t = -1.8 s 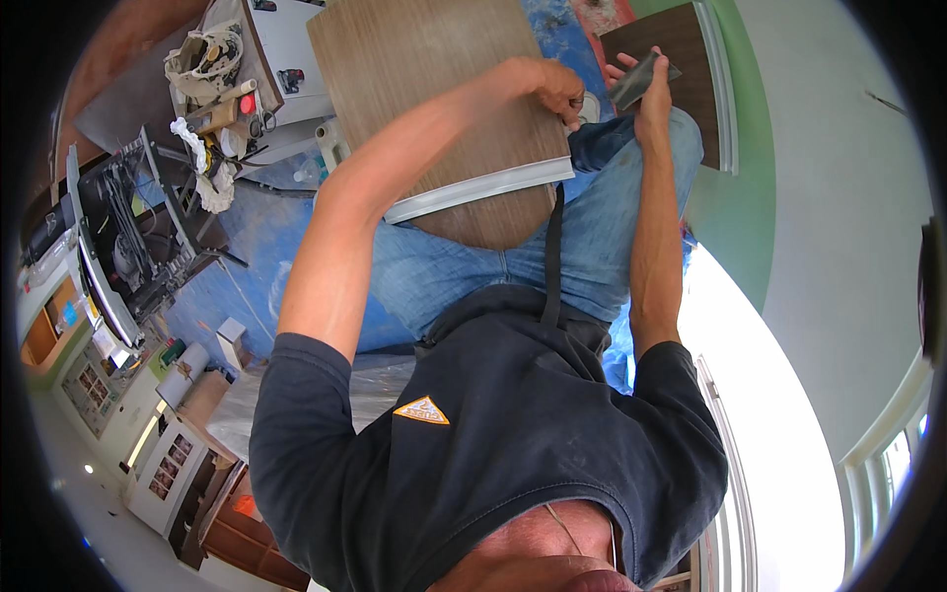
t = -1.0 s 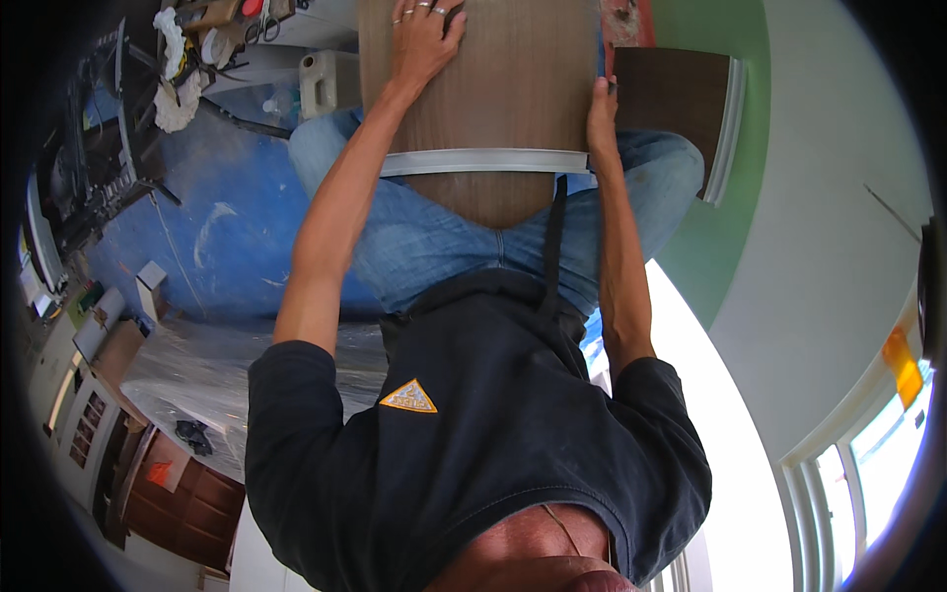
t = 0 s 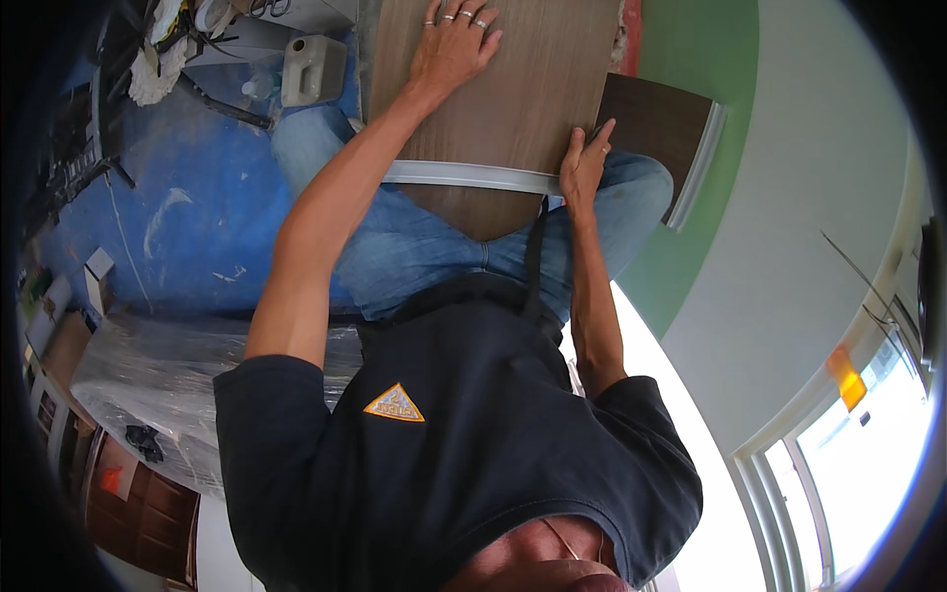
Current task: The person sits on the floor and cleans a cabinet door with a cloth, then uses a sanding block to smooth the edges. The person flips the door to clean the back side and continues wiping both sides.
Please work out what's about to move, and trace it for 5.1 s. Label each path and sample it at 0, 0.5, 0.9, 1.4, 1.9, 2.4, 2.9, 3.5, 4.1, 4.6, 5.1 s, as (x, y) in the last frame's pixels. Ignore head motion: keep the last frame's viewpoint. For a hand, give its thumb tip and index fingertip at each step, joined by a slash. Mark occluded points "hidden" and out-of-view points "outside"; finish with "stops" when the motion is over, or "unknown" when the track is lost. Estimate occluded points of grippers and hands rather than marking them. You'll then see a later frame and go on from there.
dark sandpaper piece: (593, 136) (614, 89) (674, 165) (631, 167) (640, 154) (566, 154) (582, 125) (583, 118) (579, 137) (580, 114) (650, 129)
left hand: (497, 34)/(489, 11) (493, 33)/(486, 13) (543, 111)/(560, 93) (629, 138)/(622, 129) (639, 119)/(634, 116) (513, 43)/(513, 22) (513, 50)/(513, 24) (511, 52)/(511, 24) (504, 50)/(508, 26) (503, 50)/(508, 27) (536, 172)/(568, 164)
right hand: (579, 117)/(616, 113) (609, 84)/(640, 75) (700, 162)/(690, 139) (671, 160)/(632, 133) (658, 179)/(639, 137) (554, 149)/(595, 133) (558, 133)/(602, 127) (560, 129)/(597, 122) (567, 132)/(594, 115) (561, 120)/(593, 103) (666, 131)/(665, 118)

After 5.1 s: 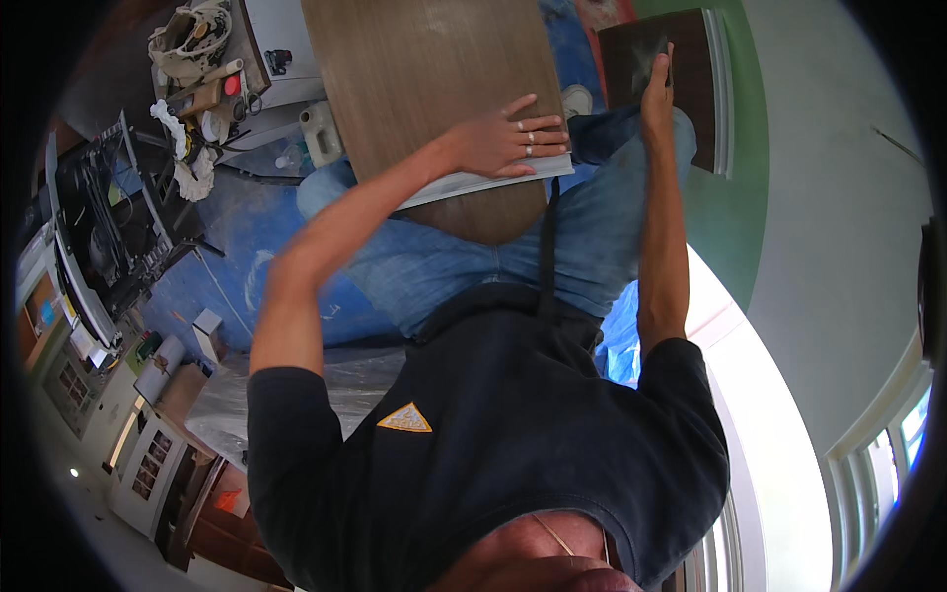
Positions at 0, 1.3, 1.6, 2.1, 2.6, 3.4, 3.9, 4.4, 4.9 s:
dark sandpaper piece: (645, 68) (543, 134) (546, 126) (544, 69) (542, 102) (622, 41) (632, 41) (626, 45) (545, 62)
left hand: (530, 158)/(559, 139) (479, 23)/(477, 1) (460, 27)/outside (462, 27)/outside (462, 27)/(459, 1) (511, 49)/(524, 24) (552, 67)/(544, 68) (560, 80)/(553, 71) outside
right hand: (658, 62)/(659, 50) (534, 122)/(567, 89) (524, 109)/(563, 76) (523, 86)/(568, 54) (521, 88)/(562, 58) (632, 30)/(629, 18) (656, 34)/(646, 21) (644, 33)/(639, 23) (523, 60)/(562, 30)

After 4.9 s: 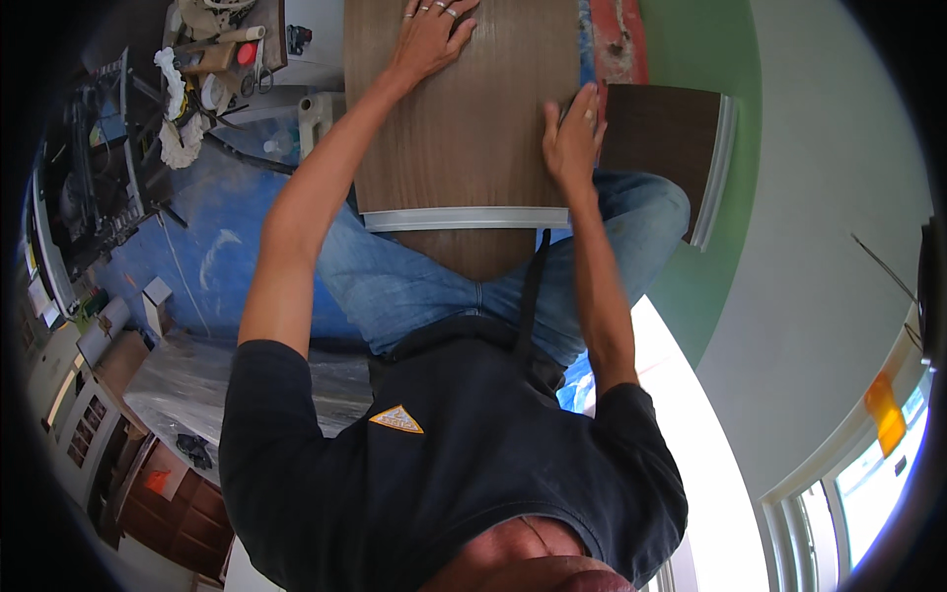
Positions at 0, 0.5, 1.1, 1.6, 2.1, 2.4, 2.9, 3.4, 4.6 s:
dark sandpaper piece: (567, 115) (573, 92) (575, 27) (567, 8) (564, 12) (656, 23) (675, 68) (677, 67) (670, 71)
left hand: (477, 19)/(475, 0) (477, 25)/(475, 4) (479, 27)/(479, 6) (478, 28)/(477, 7) (475, 25)/(476, 6) (471, 24)/(472, 3) (568, 84)/(576, 50) (560, 82)/(571, 69) (574, 141)/(569, 121)
right hand: (547, 108)/(591, 88) (549, 80)/(596, 68) (548, 34)/(592, 24) outside outside (667, 7)/(663, 13) (707, 71)/(695, 56) (710, 73)/(698, 56) (701, 65)/(688, 56)

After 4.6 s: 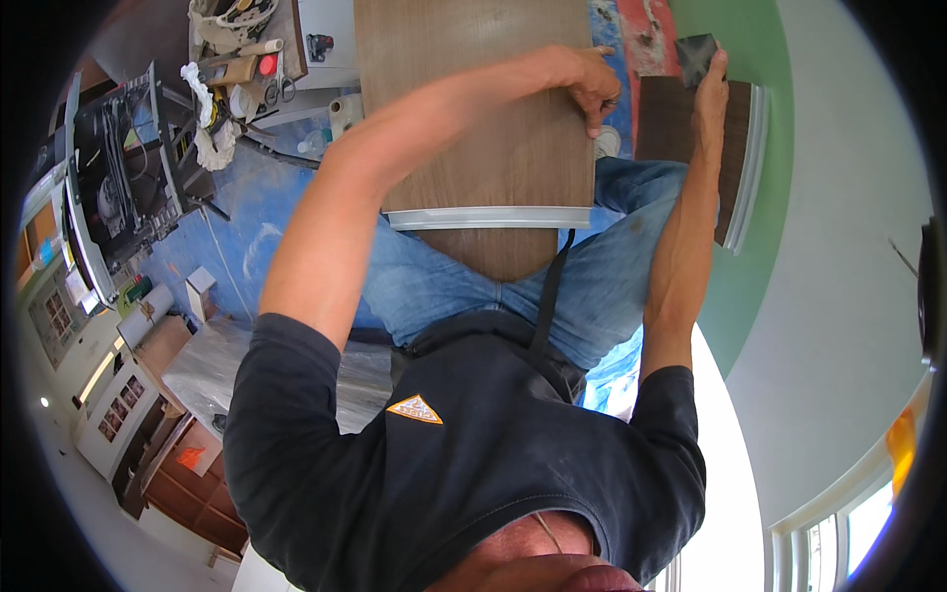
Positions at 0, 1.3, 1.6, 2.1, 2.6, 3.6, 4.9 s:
dark sandpaper piece: (695, 61) (245, 54) stops
white cloth: (198, 92) (198, 92) (198, 92) (198, 92) (197, 84) (613, 180) (568, 109)
left hand: (595, 137)/(590, 117) (236, 60)/(238, 62) (311, 89)/(294, 69) (228, 75)/(226, 75) (211, 95)/(201, 93) (519, 208)/(540, 180) (444, 81)/(440, 46)
right hand: (724, 52)/(712, 43) (567, 85)/(558, 66) (512, 90)/(507, 75) (451, 117)/(432, 98) (459, 162)/(468, 129) (626, 182)/(626, 156) (587, 115)/(599, 86)

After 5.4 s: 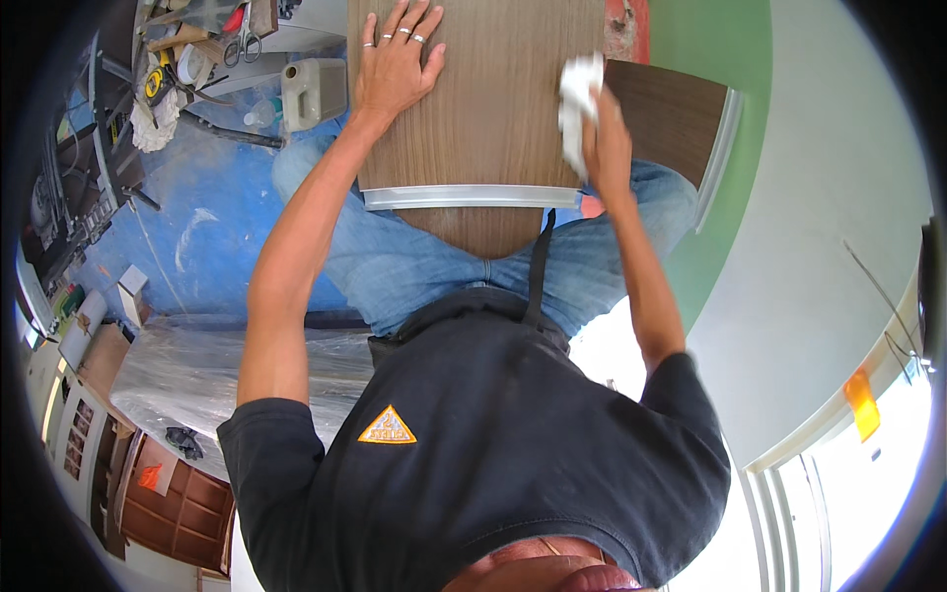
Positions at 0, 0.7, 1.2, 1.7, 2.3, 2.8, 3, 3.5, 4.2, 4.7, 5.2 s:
white cloth: (579, 104) (588, 109) (581, 175) (583, 174) (578, 169) (592, 135) (589, 137) (611, 141) (584, 174) (588, 156) (591, 140)
right hand: (590, 117)/(594, 90) (598, 102)/(603, 88) (592, 161)/(593, 146) (593, 157)/(595, 141) (590, 164)/(588, 145) (594, 127)/(596, 109) (593, 127)/(595, 110) (600, 128)/(606, 120) (588, 171)/(589, 152) (590, 148)/(594, 133) (592, 131)/(597, 115)

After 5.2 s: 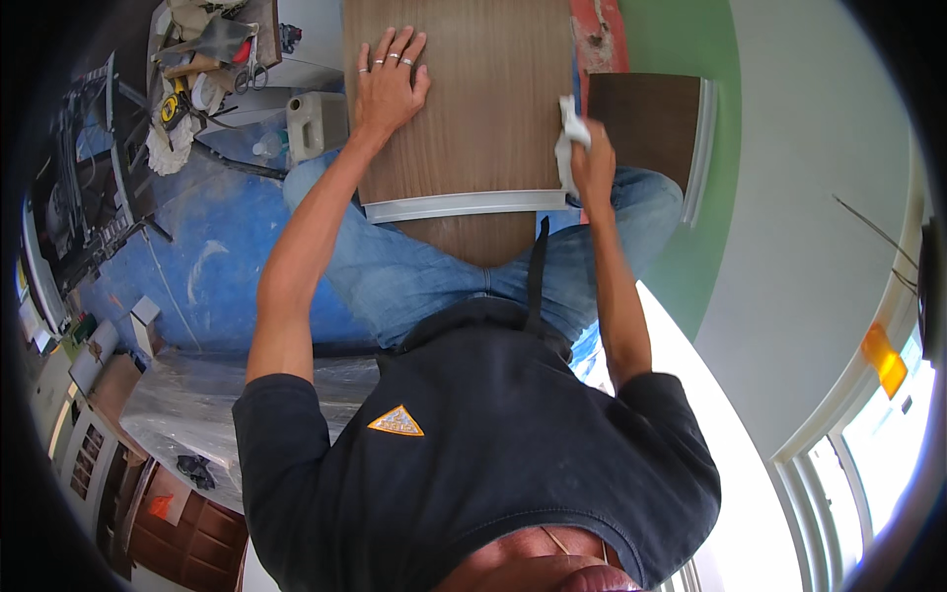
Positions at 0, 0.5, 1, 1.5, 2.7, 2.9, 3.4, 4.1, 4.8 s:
white cloth: (571, 141) (572, 130) (573, 184) (576, 181) (581, 108) (578, 189) (575, 186) (577, 148) (604, 167)
right hand: (575, 136)/(578, 121) (578, 128)/(579, 114) (580, 179)/(576, 163) (582, 175)/(578, 158) (592, 128)/(582, 108) (589, 191)/(577, 171) (583, 187)/(574, 167) (588, 150)/(580, 128) (615, 172)/(608, 155)

